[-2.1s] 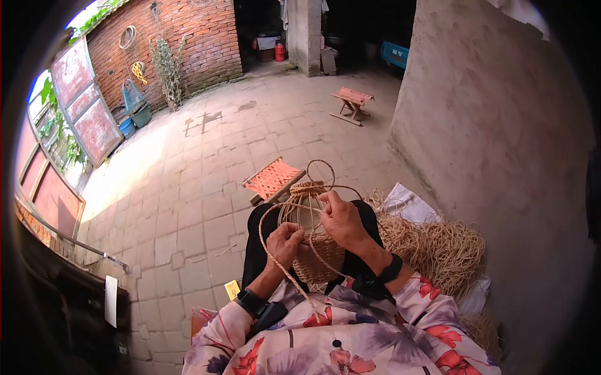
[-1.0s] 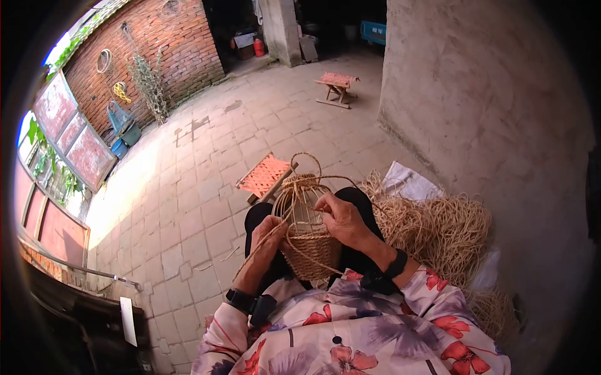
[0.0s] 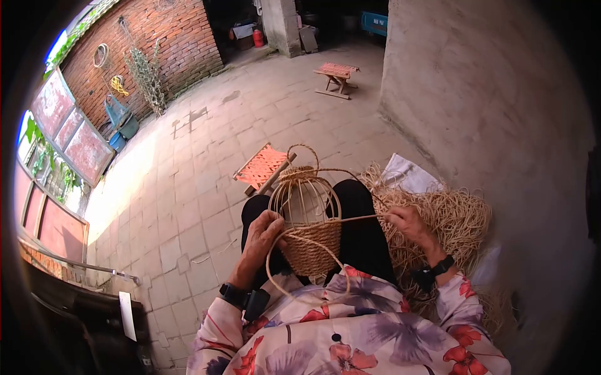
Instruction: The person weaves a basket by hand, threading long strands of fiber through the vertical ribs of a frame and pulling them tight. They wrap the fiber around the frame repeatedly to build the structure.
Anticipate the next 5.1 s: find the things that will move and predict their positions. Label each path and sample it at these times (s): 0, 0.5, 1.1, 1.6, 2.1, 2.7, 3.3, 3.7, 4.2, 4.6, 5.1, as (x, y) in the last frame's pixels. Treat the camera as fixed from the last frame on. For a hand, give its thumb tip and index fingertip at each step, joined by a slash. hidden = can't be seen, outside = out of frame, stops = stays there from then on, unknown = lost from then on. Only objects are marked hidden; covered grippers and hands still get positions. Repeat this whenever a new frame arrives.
woven basket with rib frame: (308, 227) (308, 228) (307, 228) (312, 228) (312, 228) (320, 231) (316, 232) (322, 231) (321, 232) (313, 235) (317, 231)
long twisted fiber strand: (362, 217) (362, 226) (364, 219) (359, 208) (352, 218) (371, 180) (362, 203) (360, 243) (373, 205) (358, 229) (361, 234)
left hand: (281, 219)/(281, 223) (282, 219)/(283, 224) (269, 216)/(267, 217) (305, 229)/(306, 221) (307, 241)/(304, 230) (323, 219)/(324, 218) (307, 222)/(305, 215) (318, 219)/(326, 207) (307, 218)/(304, 208) (295, 211)/(300, 213) (301, 200)/(308, 203)
right hand: (388, 216)/(388, 218) (391, 209)/(390, 204) (394, 214)/(395, 211) (362, 207)/(349, 208) (360, 210)/(358, 225) (341, 191)/(340, 191) (334, 202)/(331, 197) (368, 214)/(370, 210) (344, 197)/(343, 197) (314, 208)/(318, 201) (345, 205)/(342, 197)

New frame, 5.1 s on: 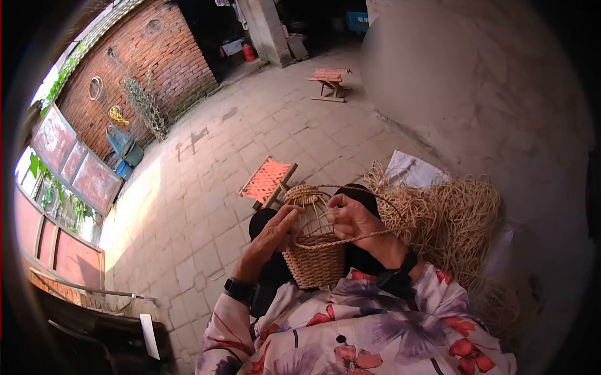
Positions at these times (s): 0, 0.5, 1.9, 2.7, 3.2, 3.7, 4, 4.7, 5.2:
long twisted fiber strand: (357, 238) (357, 249) (353, 192) (365, 212) (358, 191) (366, 210) (354, 209) (341, 230) (357, 220)
left hand: (295, 212)/(304, 214) (297, 245)/(299, 220) (312, 229)/(315, 228) (313, 233)/(319, 231) (313, 232)/(318, 231) (299, 237)/(299, 228) (294, 239)/(295, 234) (315, 232)/(319, 228) (302, 232)/(304, 231)
right hand: (337, 212)/(334, 205) (346, 214)/(347, 213) (338, 221)/(343, 217) (402, 218)/(405, 217) (338, 216)/(341, 211) (449, 219)/(453, 215) (350, 213)/(352, 197) (356, 236)/(343, 237) (341, 220)/(335, 229)

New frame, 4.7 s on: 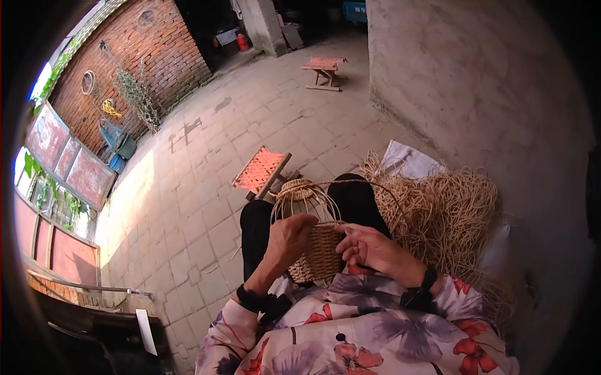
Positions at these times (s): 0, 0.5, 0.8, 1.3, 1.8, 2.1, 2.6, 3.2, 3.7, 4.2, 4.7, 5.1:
long twisted fiber strand: (336, 223) (353, 212) (349, 195) (335, 205) (345, 214) (343, 179) (337, 183) (368, 221) (348, 222) (365, 235) (344, 226) (332, 195)
left hand: (310, 225)/(314, 220) (295, 225)/(298, 223) (296, 227)/(298, 225) (297, 227)/(295, 223) (306, 224)/(307, 213) (306, 222)/(307, 213) (289, 225)/(287, 219) (290, 223)/(287, 222) (285, 228)/(285, 224) (280, 229)/(280, 226) (276, 224)/(276, 220) (305, 228)/(312, 217)
right hand: (352, 230)/(338, 230) (336, 213)/(330, 222) (337, 198)/(333, 205) (298, 214)/(301, 210) (355, 205)/(359, 204) (330, 198)/(333, 195) (325, 207)/(326, 197) (442, 209)/(441, 199) (344, 211)/(353, 209) (402, 200)/(403, 196) (350, 227)/(358, 238) (327, 202)/(336, 203)

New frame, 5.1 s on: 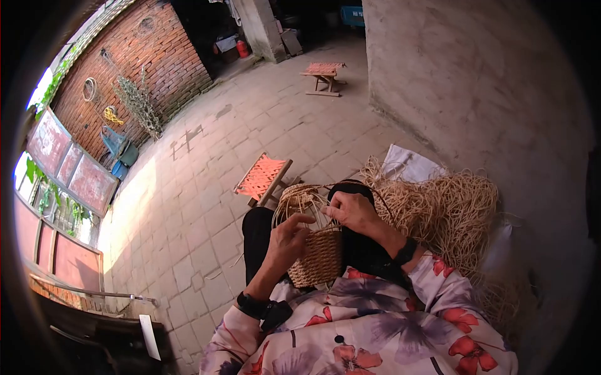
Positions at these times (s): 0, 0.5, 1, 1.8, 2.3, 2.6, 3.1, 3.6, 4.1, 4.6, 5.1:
woven basket with rib frame: (313, 239) (310, 240) (313, 239) (315, 240) (312, 240) (312, 239) (309, 239) (304, 240) (302, 240) (303, 244) (295, 247)
long twisted fiber strand: (331, 202) (339, 236) (336, 187) (314, 195) (349, 197) (361, 214) (367, 210) (339, 207) (332, 203) (301, 184) (298, 191)
left hand: (305, 234)/(311, 223) (301, 234)/(301, 229) (302, 236)/(304, 230) (303, 237)/(305, 232) (295, 237)/(296, 233) (294, 238)/(295, 234) (283, 239)/(282, 236) (290, 247)/(292, 239) (283, 249)/(291, 238) (288, 237)/(287, 236) (291, 253)/(290, 240)
right hand: (326, 209)/(336, 209) (337, 222)/(335, 224) (331, 184)/(332, 192) (320, 193)/(314, 190) (367, 195)/(365, 190) (402, 191)/(398, 189) (479, 156)/(484, 148) (335, 222)/(324, 223) (319, 206)/(314, 220) (279, 206)/(277, 207) (291, 226)/(288, 216)

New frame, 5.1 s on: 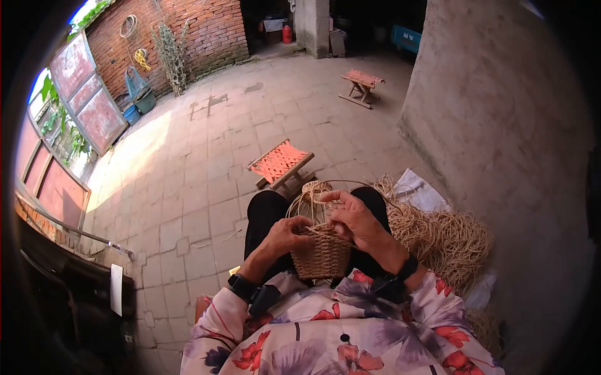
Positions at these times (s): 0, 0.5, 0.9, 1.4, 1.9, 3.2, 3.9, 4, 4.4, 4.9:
woven basket with rib frame: (319, 236) (330, 234) (331, 235) (335, 234) (339, 235) (332, 232) stops
long twisted fiber strand: (343, 183) (359, 215) (340, 194) (364, 211) (361, 203) (355, 208) (358, 217) (375, 221) (358, 207) (385, 211)
left hand: (312, 242)/(312, 229) (331, 220)/(331, 217) (330, 219)/(331, 214) (328, 221)/(330, 212) (343, 225)/(348, 214) (334, 222)/(326, 222) stops
right hand: (327, 214)/(323, 204) (377, 203)/(371, 209) (337, 193)/(335, 193) (374, 216)/(375, 211) (364, 194)/(363, 196) (358, 209)/(367, 208) (362, 220)/(369, 221) (389, 229)/(396, 231) (368, 208)/(371, 198) (413, 223)/(416, 216)

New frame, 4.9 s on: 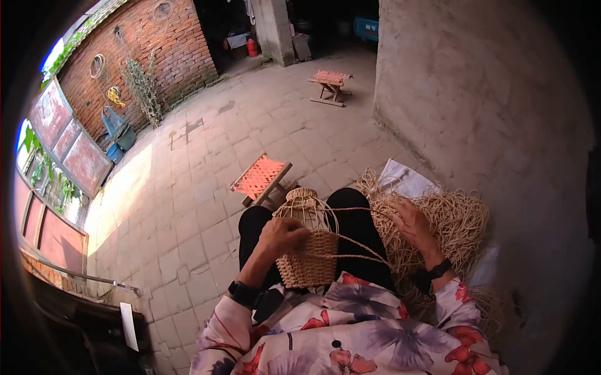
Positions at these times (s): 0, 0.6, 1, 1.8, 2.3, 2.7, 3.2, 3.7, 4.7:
long twisted fiber strand: (362, 209) (377, 230) (326, 226) (369, 239) (367, 219) (346, 231) (331, 196) (355, 197) (334, 178)
left hand: (306, 231)/(302, 230) (305, 231)/(302, 231) (306, 232)/(302, 232) (305, 234)/(301, 236) (292, 238)/(293, 240) (322, 236)/(322, 231) (301, 234)/(300, 232) (301, 235)/(297, 228) (295, 228)/(289, 218)
right hand: (393, 216)/(395, 208) (431, 236)/(432, 241) (334, 225)/(338, 221) (406, 223)/(402, 224) (360, 222)/(347, 228) (357, 227)/(350, 234) (324, 202)/(321, 204) (321, 215)/(320, 209) (325, 215)/(328, 208)

